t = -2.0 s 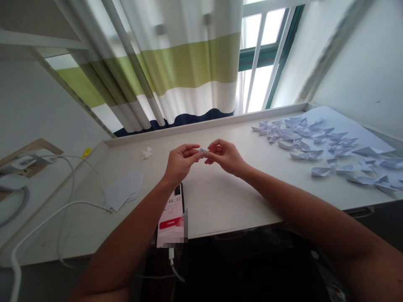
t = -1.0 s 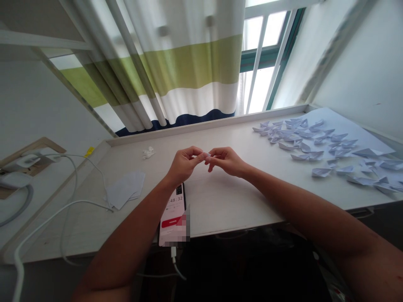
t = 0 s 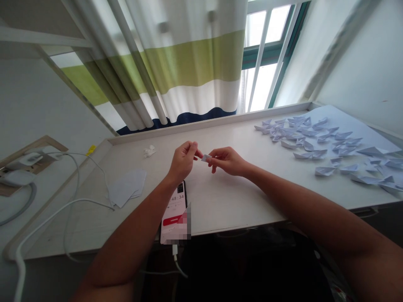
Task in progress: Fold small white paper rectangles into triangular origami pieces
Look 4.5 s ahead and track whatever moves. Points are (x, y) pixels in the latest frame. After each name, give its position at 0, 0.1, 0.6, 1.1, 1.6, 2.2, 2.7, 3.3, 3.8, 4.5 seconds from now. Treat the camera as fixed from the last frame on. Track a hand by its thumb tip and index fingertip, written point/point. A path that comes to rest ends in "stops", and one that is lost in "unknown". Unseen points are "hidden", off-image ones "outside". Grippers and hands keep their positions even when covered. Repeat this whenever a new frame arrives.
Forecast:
small white origami paper boat: (206, 158) (205, 155) (209, 156) (208, 152) (207, 154) (211, 149) (207, 154) stops
left hand: (201, 142)/(200, 153) (204, 145)/(203, 147) (211, 155)/(211, 158) (209, 151)/(209, 154) (209, 150)/(208, 145) (210, 150)/(207, 150) (208, 152)/(206, 152) (210, 156)/(209, 156) (209, 155)/(209, 157) (213, 155)/(209, 156)
right hand: (203, 161)/(207, 166) (205, 158)/(208, 162) (206, 155)/(210, 157) (207, 150)/(210, 154) (206, 152)/(209, 155) (212, 143)/(212, 147) (204, 154)/(213, 156) (205, 155)/(208, 156) (205, 156)/(207, 158) (204, 160)/(208, 157)

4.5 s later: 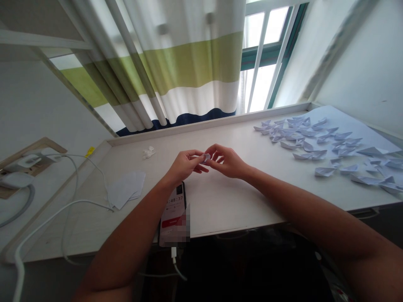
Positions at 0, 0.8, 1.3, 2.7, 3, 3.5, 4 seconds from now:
small white origami paper boat: (207, 158) (207, 154) (198, 147) (204, 155) (205, 157) (204, 159) (205, 161)
left hand: (212, 156)/(208, 158) (212, 153)/(210, 155) (202, 146)/(199, 147) (205, 154)/(210, 156) (205, 154)/(210, 160) (205, 156)/(207, 164) (206, 157)/(208, 166)
right hand: (203, 161)/(207, 159) (205, 152)/(210, 154) (205, 158)/(208, 161) (205, 155)/(204, 156) (204, 161)/(202, 160) stops

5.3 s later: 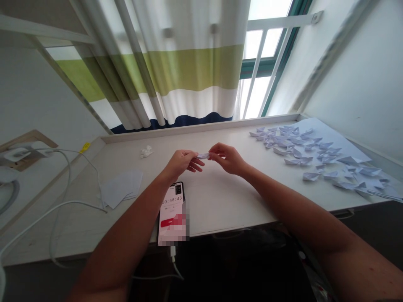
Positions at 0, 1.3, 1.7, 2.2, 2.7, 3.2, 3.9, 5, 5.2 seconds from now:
small white origami paper boat: (203, 156) (227, 138) (249, 148) (273, 143) (276, 141) (267, 148) (266, 153) stops
small white paper rectangle: (121, 188) (121, 188) (121, 188) (121, 188) (121, 188) (121, 188) (121, 188) (117, 198) (129, 172)
left hand: (202, 152)/(203, 160) (231, 142)/(225, 139) (261, 147)/(250, 150) (293, 142)/(275, 142) (290, 134)/(274, 142) (267, 147)/(266, 150) (256, 143)/(254, 143) (105, 201)/(109, 194) (114, 173)/(119, 175)
right hand: (207, 155)/(209, 156) (231, 137)/(234, 137) (255, 147)/(248, 148) (294, 134)/(277, 140) (284, 141)/(279, 137) (276, 146)/(274, 147) (274, 146)/(275, 146) (107, 198)/(108, 198) (118, 167)/(117, 154)

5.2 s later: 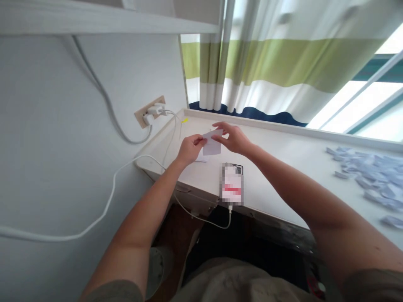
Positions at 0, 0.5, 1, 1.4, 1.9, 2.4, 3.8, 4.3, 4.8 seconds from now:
small white paper rectangle: (212, 143) (282, 153) (281, 156) (283, 152) (283, 156) (291, 152) (284, 160) (283, 161) (277, 164)
left hand: (206, 140)/(206, 142) (281, 150)/(275, 147) (278, 149)/(272, 155) (278, 156)/(273, 156) (277, 157)/(269, 159) (273, 150)/(264, 153) (277, 142)/(271, 154) (281, 159)/(274, 162) (278, 162)/(273, 161)
right hand: (212, 137)/(211, 127) (291, 153)/(285, 148) (291, 150)/(285, 152) (293, 158)/(285, 146) (286, 174)/(275, 149) (296, 153)/(286, 160) (288, 154)/(278, 155) (281, 160)/(278, 151) (282, 156)/(276, 158)

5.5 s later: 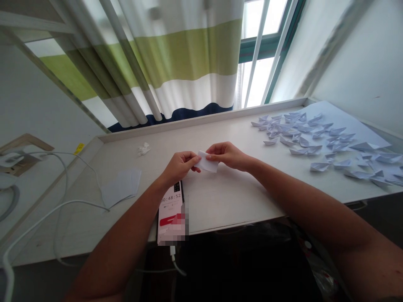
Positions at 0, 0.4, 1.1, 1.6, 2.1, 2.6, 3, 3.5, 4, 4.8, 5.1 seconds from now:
small white paper rectangle: (208, 163) (205, 155) (204, 157) (203, 156) (200, 152) (202, 156) (204, 157) (204, 159) (206, 160) (202, 155) (203, 156)
left hand: (204, 156)/(201, 163) (205, 157)/(202, 163) (204, 158)/(199, 163) (203, 156)/(198, 163) (199, 153)/(195, 160) (203, 156)/(200, 156) (197, 153)/(200, 154) (204, 160)/(201, 152) (206, 160)/(204, 156) (202, 153)/(198, 153) (199, 155)/(199, 153)
right hand: (204, 158)/(205, 158) (204, 154)/(212, 152) (205, 151)/(209, 158) (206, 147)/(209, 159) (201, 156)/(214, 167) (205, 153)/(206, 156) (208, 154)/(205, 153) (205, 152)/(205, 159) (204, 157)/(205, 158) (204, 156)/(206, 155) (208, 154)/(205, 151)

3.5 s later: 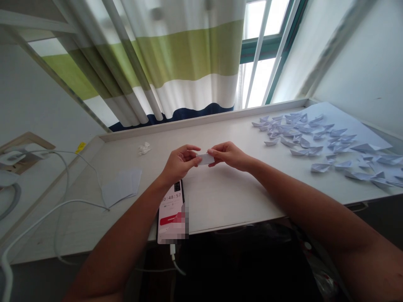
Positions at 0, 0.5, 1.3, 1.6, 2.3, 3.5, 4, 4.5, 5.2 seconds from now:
left hand: (205, 160)/(202, 151) (207, 160)/(205, 156) (203, 153)/(198, 152) (200, 155)/(200, 152) (205, 161)/(204, 154) (208, 160)/(205, 160) (208, 160)/(207, 159) (203, 154)/(203, 155) (203, 152)/(205, 155)
right hand: (206, 152)/(205, 159) (205, 157)/(206, 158) (205, 156)/(207, 155) (209, 154)/(206, 151) (205, 155)/(207, 161) (202, 160)/(207, 165) (201, 160)/(208, 166) (206, 163)/(198, 154) (206, 162)/(198, 157)

